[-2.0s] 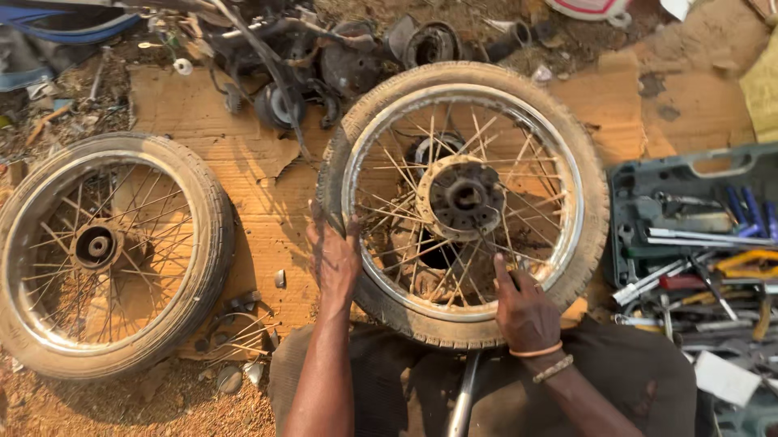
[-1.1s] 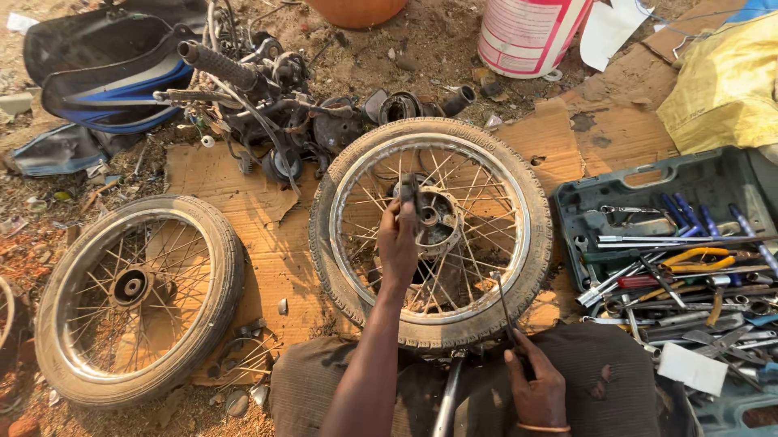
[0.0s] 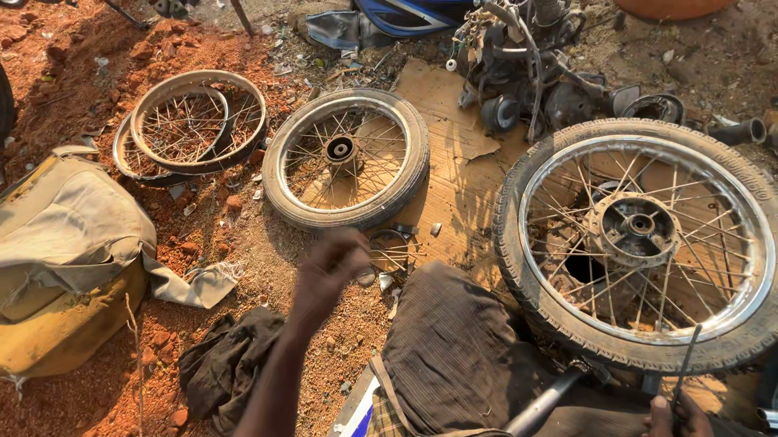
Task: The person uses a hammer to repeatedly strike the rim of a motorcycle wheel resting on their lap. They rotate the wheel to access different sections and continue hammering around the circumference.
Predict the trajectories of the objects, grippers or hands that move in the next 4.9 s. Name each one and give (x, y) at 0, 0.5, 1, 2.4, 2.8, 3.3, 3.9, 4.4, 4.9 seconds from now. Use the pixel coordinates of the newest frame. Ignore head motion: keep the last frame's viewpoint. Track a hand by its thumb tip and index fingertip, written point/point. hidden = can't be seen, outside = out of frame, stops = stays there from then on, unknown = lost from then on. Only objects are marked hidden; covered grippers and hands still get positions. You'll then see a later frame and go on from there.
black rubber hub damper: (366, 183) (179, 67) (179, 67) hidden hidden hidden hidden hidden hidden
green-handled screwdriver: (681, 382) (673, 382) (699, 415) outside outside (509, 229) (436, 191) (453, 195) (453, 195)
left hand: (366, 259)/(365, 249) outside (427, 327)/(447, 329) (472, 238)/(470, 240) (480, 237)/(475, 237) (496, 247)/(491, 247) (464, 218)/(455, 212) (436, 167)/(429, 165) (439, 170)/(438, 159)
right hand: (655, 381)/(669, 374) (657, 389)/(673, 389) (676, 424)/(682, 421) (764, 389)/outside outside (488, 242)/(514, 212) (606, 423)/(606, 416) (569, 402)/(576, 404) (569, 394)/(579, 397)

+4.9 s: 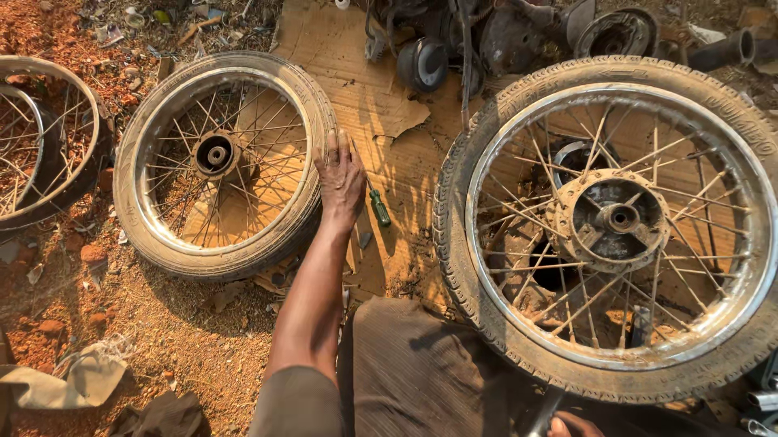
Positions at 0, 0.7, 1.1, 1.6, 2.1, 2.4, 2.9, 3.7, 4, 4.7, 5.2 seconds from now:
spoked motorcycle wheel with treaded tire and wide hub: (620, 225) (620, 225) (620, 225) (620, 225) (606, 229) (600, 222) (585, 242) (581, 254) stops
metal-handled hammer: (546, 413) (546, 413) (546, 413) (546, 413) outside outside outside (618, 335) (621, 340) (711, 397) (687, 404)
left hand: (351, 158)/(348, 143) (468, 250)/(467, 247) (419, 214)/(419, 221) (426, 212)/(429, 228) (462, 235)/(430, 211) (478, 244)/(445, 224) (467, 269)/(448, 248) (449, 238)/(399, 219) (444, 248)/(395, 238) (436, 270)/(398, 253) (449, 266)/(404, 244)
right hand: (543, 395)/(553, 391) (552, 422)/(537, 406) (760, 273)/outside (493, 416)/(511, 400) (577, 419)/(564, 417) outside/(592, 428) outside (583, 364)/(625, 329) (576, 350)/(593, 338) (640, 402)/(659, 373) (624, 388)/(638, 386)

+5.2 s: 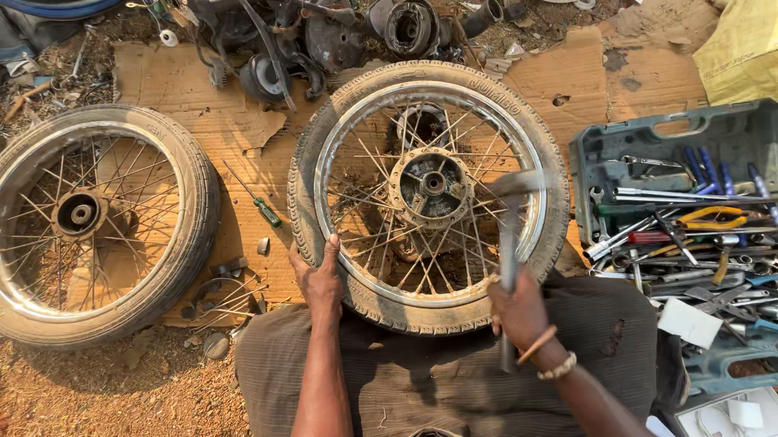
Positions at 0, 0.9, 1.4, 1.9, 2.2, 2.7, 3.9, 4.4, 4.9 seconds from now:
metal-handled hammer: (508, 261) (723, 269) (573, 280) (509, 259) (745, 255) (691, 244) (576, 261) (530, 231) (536, 290)
left hand: (335, 238)/(298, 237) (333, 238)/(299, 237) (329, 243)/(292, 241) (327, 242)/(297, 241) (333, 246)/(286, 245) (327, 246)/(294, 241) (326, 246)/(290, 242) (330, 242)/(287, 239) (321, 240)/(275, 235)
right hand: (484, 275)/(495, 271) (667, 266)/(686, 269) (537, 305)/(548, 306) (481, 275)/(495, 272) (675, 226)/(688, 228) (625, 265)/(642, 268) (543, 296)/(555, 296) (495, 269)/(507, 271) (502, 310)/(516, 312)

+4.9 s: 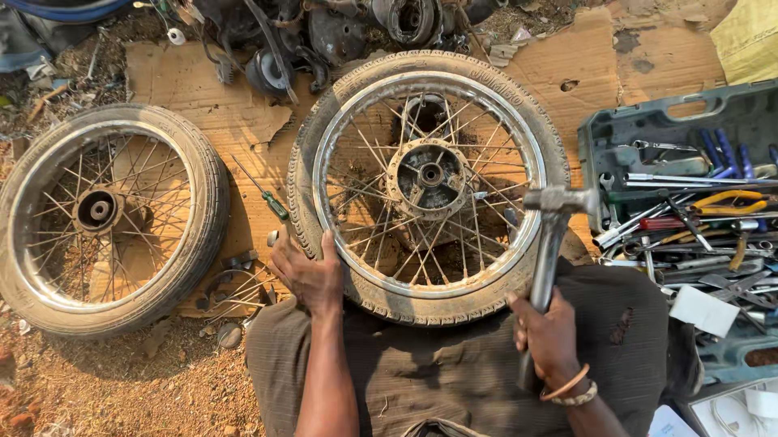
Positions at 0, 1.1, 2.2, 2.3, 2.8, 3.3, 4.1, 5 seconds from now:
metal-handled hammer: (543, 277) (523, 282) (525, 283) (525, 284) (565, 270) (506, 266) (598, 246) (497, 264)
small metal hub fragment: hidden hidden hidden (423, 186) (337, 248) hidden hidden hidden
left hand: (329, 230)/(284, 226) (462, 211)/(468, 198) (456, 185)/(448, 182) (426, 185)/(418, 186) (346, 237)/(331, 230) (336, 240)/(290, 237) (334, 228)/(294, 224) (331, 234)/(287, 232)
right hand: (510, 297)/(524, 299) (493, 297)/(503, 299) (495, 297)/(507, 300) (497, 297)/(507, 302) (543, 286)/(542, 297) (494, 279)/(494, 291) (587, 267)/(580, 290) (492, 253)/(493, 265)

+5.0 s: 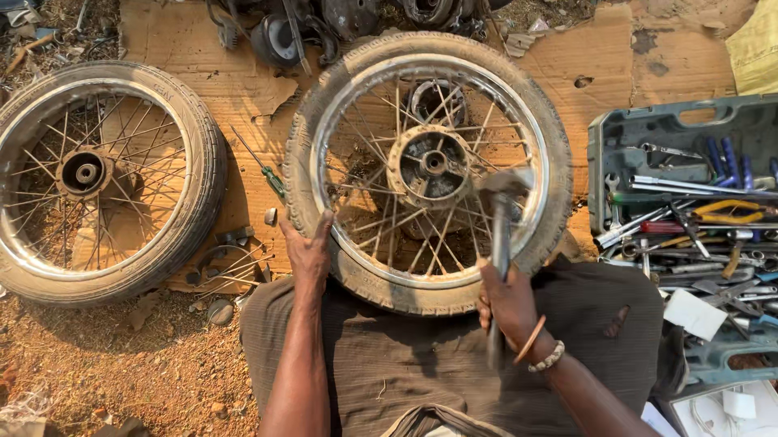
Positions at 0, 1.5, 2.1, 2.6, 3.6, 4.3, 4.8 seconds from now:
metal-handled hammer: (501, 257) (708, 236) (619, 238) (695, 244) (681, 246) (558, 240) (658, 241)
right hand: (497, 246)/(496, 258) (634, 223)/(636, 243) (550, 243)/(555, 253) (619, 211)/(610, 231) (598, 250)/(605, 265) (521, 240)/(530, 239) (592, 223)/(590, 235)

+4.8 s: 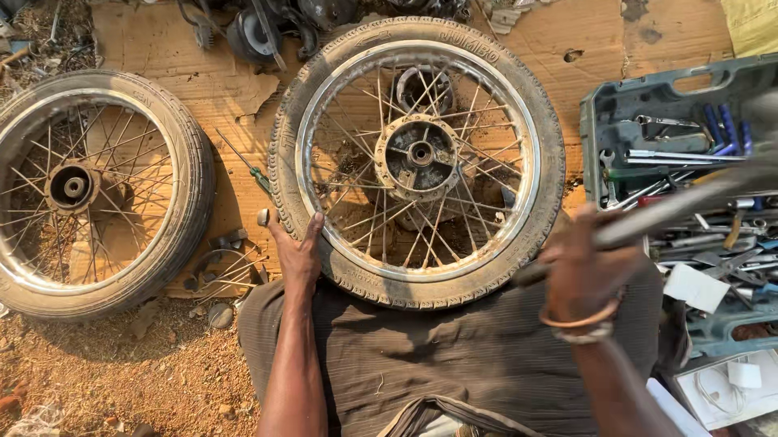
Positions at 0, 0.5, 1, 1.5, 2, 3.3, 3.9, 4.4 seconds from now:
metal-handled hammer: (650, 218) (721, 227) (746, 228) (684, 220) (582, 242) (689, 236) (532, 249) (543, 238)
right hand: (584, 204)/(582, 216) (661, 196)/(674, 202) (683, 187)/(689, 203) (623, 243)/(636, 249) (550, 284)/(563, 283) (632, 266)/(651, 263) (505, 275)/(516, 276) (517, 277)/(527, 277)

